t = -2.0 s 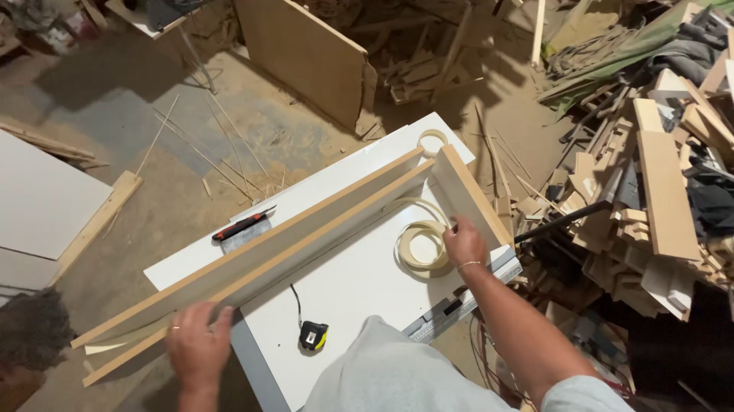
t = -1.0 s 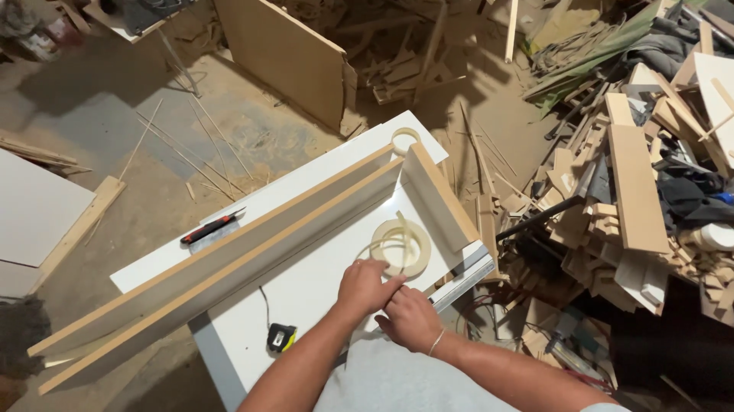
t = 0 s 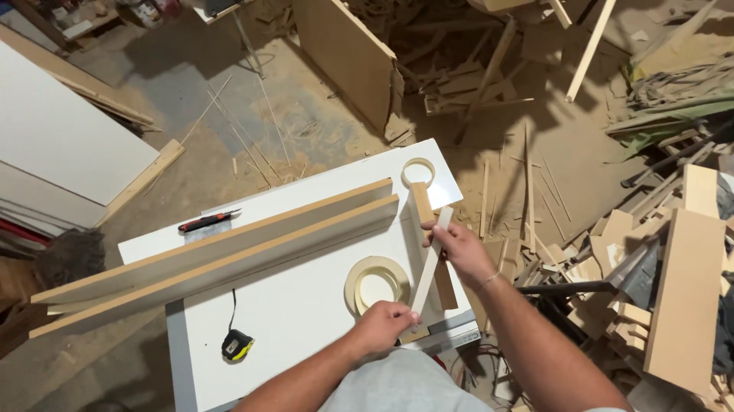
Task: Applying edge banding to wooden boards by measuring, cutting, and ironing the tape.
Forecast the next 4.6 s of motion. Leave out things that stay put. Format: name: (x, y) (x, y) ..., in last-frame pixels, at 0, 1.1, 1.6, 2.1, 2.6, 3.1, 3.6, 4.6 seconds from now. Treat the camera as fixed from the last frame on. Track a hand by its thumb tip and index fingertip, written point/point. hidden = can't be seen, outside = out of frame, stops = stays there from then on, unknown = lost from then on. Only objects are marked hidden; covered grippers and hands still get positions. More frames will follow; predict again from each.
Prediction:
large coil of cream edge banding: (377, 287) (377, 285) (337, 295) (266, 296) (258, 302) (264, 300) stops
short white-faced MDF board: (428, 246) (429, 244) (426, 253) (388, 275) (377, 279) stops
short white-faced MDF board: (439, 247) (436, 242) (430, 252) (377, 282) (348, 290) stops
left hand: (418, 313)/(418, 330) (392, 324)/(388, 324) (341, 339)/(337, 336) (290, 334)/(284, 332) (317, 345)/(316, 342) (317, 322)/(317, 328) (315, 309)/(315, 311) (314, 324)/(317, 324)
right hand: (434, 228)/(422, 227) (448, 237)/(426, 217) (426, 251)/(420, 250) (386, 290)/(384, 275) (348, 298)/(336, 298) (426, 267)/(430, 267) (443, 258)/(446, 256) (453, 277)/(455, 278)

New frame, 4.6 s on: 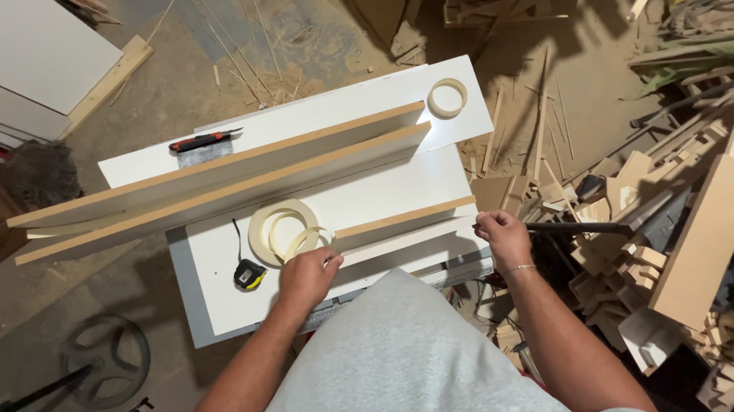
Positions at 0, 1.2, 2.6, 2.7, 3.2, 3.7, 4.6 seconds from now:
large coil of cream edge banding: (283, 232) (280, 235) (281, 232) (281, 233) (281, 233) (276, 237) (255, 248)
left hand: (339, 261)/(339, 260) (334, 264)/(336, 264) (340, 258)/(329, 253) (341, 259)/(332, 261) (341, 256)/(334, 265) (336, 263)/(332, 264) (324, 244)/(326, 250)
right hand: (478, 217)/(479, 217) (477, 221)/(480, 223) (482, 216)/(482, 219) (481, 217)/(481, 218) (482, 215)/(482, 218) (483, 217)/(495, 201) (335, 249)/(343, 252)

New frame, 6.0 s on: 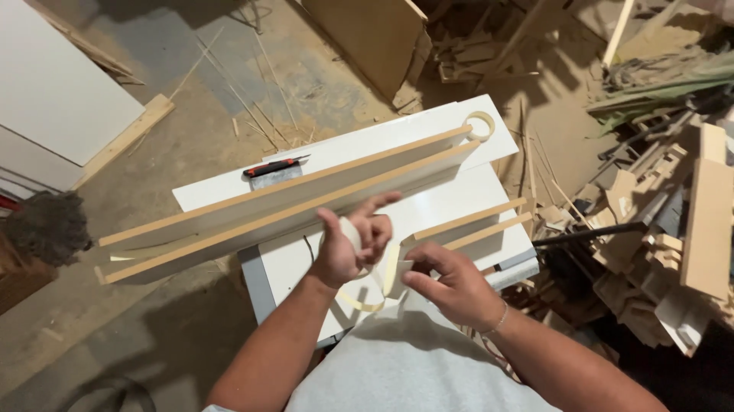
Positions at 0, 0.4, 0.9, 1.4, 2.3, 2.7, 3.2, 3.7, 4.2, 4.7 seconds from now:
large coil of cream edge banding: (353, 246) (342, 254) (338, 255) (338, 257) (340, 255) (341, 255) stops
cut strips of cream edge banding: (391, 265) (381, 283) (381, 295) (392, 273) (391, 281) (400, 272) (420, 269) stops
left hand: (310, 212)/(399, 198) (360, 242)/(447, 248) (373, 256)/(422, 278) (406, 270)/(408, 287) (409, 298)/(384, 320) (404, 284)/(397, 303) (370, 297)/(364, 318) (349, 281)/(348, 290) (347, 278)/(345, 283) (338, 286)/(343, 292)
right hand: (405, 274)/(401, 259) (388, 270)/(387, 268) (379, 281)/(378, 275) (396, 271)/(392, 256) (399, 276)/(391, 274) (413, 259)/(410, 260) (475, 240)/(471, 239) (487, 247)/(487, 248) (497, 251)/(496, 251) (501, 247)/(503, 249)

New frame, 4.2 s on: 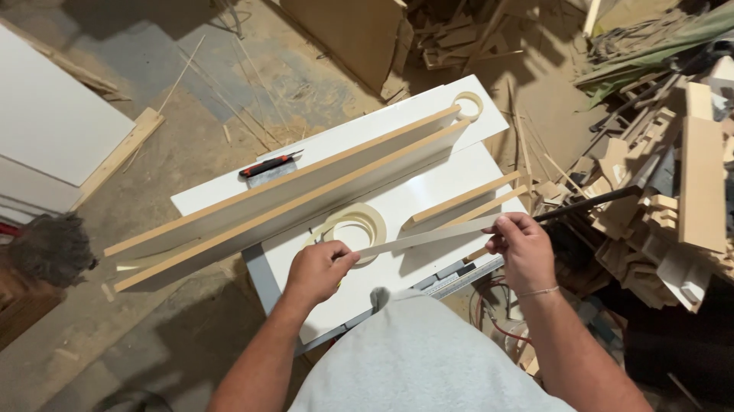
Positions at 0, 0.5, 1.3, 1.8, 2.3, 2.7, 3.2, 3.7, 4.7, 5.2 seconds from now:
cut strips of cream edge banding: (424, 238) (428, 240) (442, 257) (439, 259) (434, 256) (429, 256) (422, 264) (425, 266) (440, 250) (441, 249)
left hand: (356, 259)/(355, 264) (348, 267)/(354, 273) (417, 270)/(416, 271) (434, 262)/(428, 276) (425, 261)/(419, 280) (420, 261)/(416, 274) (418, 270)/(411, 284) (419, 272)/(409, 282) (378, 269)/(379, 279) (379, 263)/(386, 273)
right hand: (500, 220)/(500, 219) (504, 216)/(506, 218) (479, 237)/(477, 237) (452, 252)/(450, 252) (446, 250)/(443, 251) (443, 265)/(433, 243) (429, 270)/(421, 261) (438, 263)/(433, 261) (504, 233)/(500, 234) (498, 231)/(497, 232)

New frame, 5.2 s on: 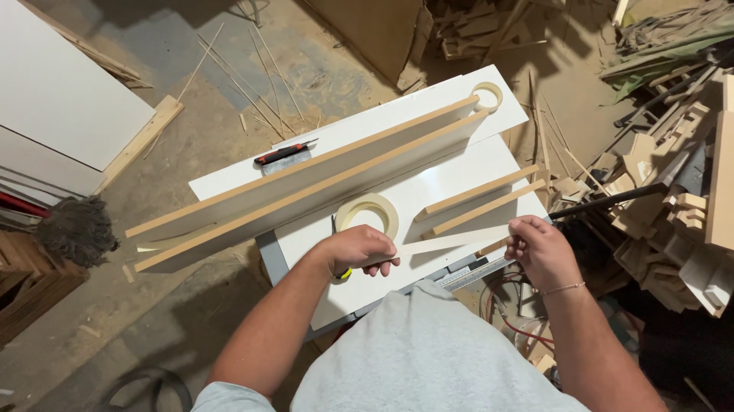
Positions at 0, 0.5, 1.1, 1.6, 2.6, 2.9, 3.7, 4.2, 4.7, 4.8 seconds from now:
cut strips of cream edge banding: (453, 240) (454, 245) (461, 239) (460, 240) (523, 223) (470, 238) (432, 210) (573, 179) (442, 172) (441, 175)
left hand: (391, 252)/(397, 262) (424, 256)/(428, 266) (414, 258)/(419, 267) (430, 258)/(435, 265) (427, 245)/(436, 249) (418, 253)/(427, 250) (438, 241)/(439, 243) (407, 254)/(407, 240) (363, 253)/(362, 256) (365, 254)/(364, 256)
right hand: (513, 224)/(512, 225) (442, 253)/(442, 274) (469, 230)/(467, 254) (443, 255)/(443, 259) (429, 251)/(428, 250) (451, 243)/(450, 246) (416, 275)/(421, 260) (526, 201)/(517, 206) (464, 179)/(459, 167) (458, 177)/(451, 165)

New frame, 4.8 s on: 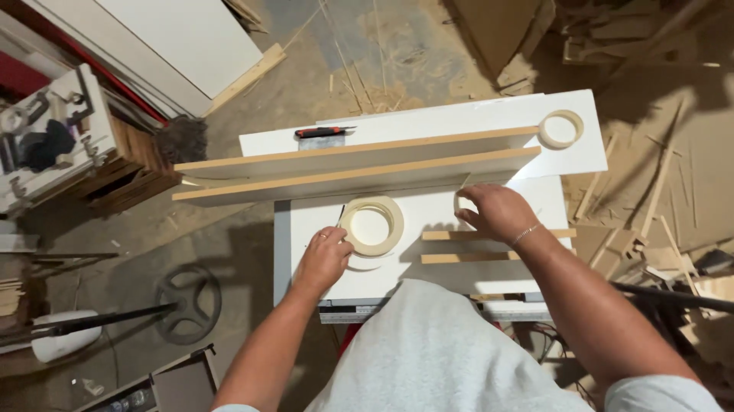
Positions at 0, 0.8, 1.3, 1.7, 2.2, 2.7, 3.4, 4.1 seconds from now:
large coil of cream edge banding: (372, 225) (363, 221) (364, 221) (364, 219) (371, 218) (378, 237) (377, 249) (368, 251)
small roll of masking tape: (560, 129) (560, 129) (560, 129) (560, 129) (558, 126) (561, 122) (391, 246) (379, 246)
cut strips of cream edge banding: (459, 201) (475, 214) stops
left hand: (349, 253)/(348, 254) (370, 232)/(367, 241) (371, 250)/(367, 237) (373, 248)/(374, 245) (382, 253)/(377, 241) (389, 271)/(384, 263) (370, 282)/(365, 264) (282, 310)/(282, 304)
right hand: (461, 213)/(462, 197) (387, 229)/(384, 211) (383, 226)/(386, 217) (414, 210)/(414, 209) (552, 146)/(563, 136) (547, 126)/(546, 129) (401, 275)/(400, 276) (375, 268)/(374, 265)

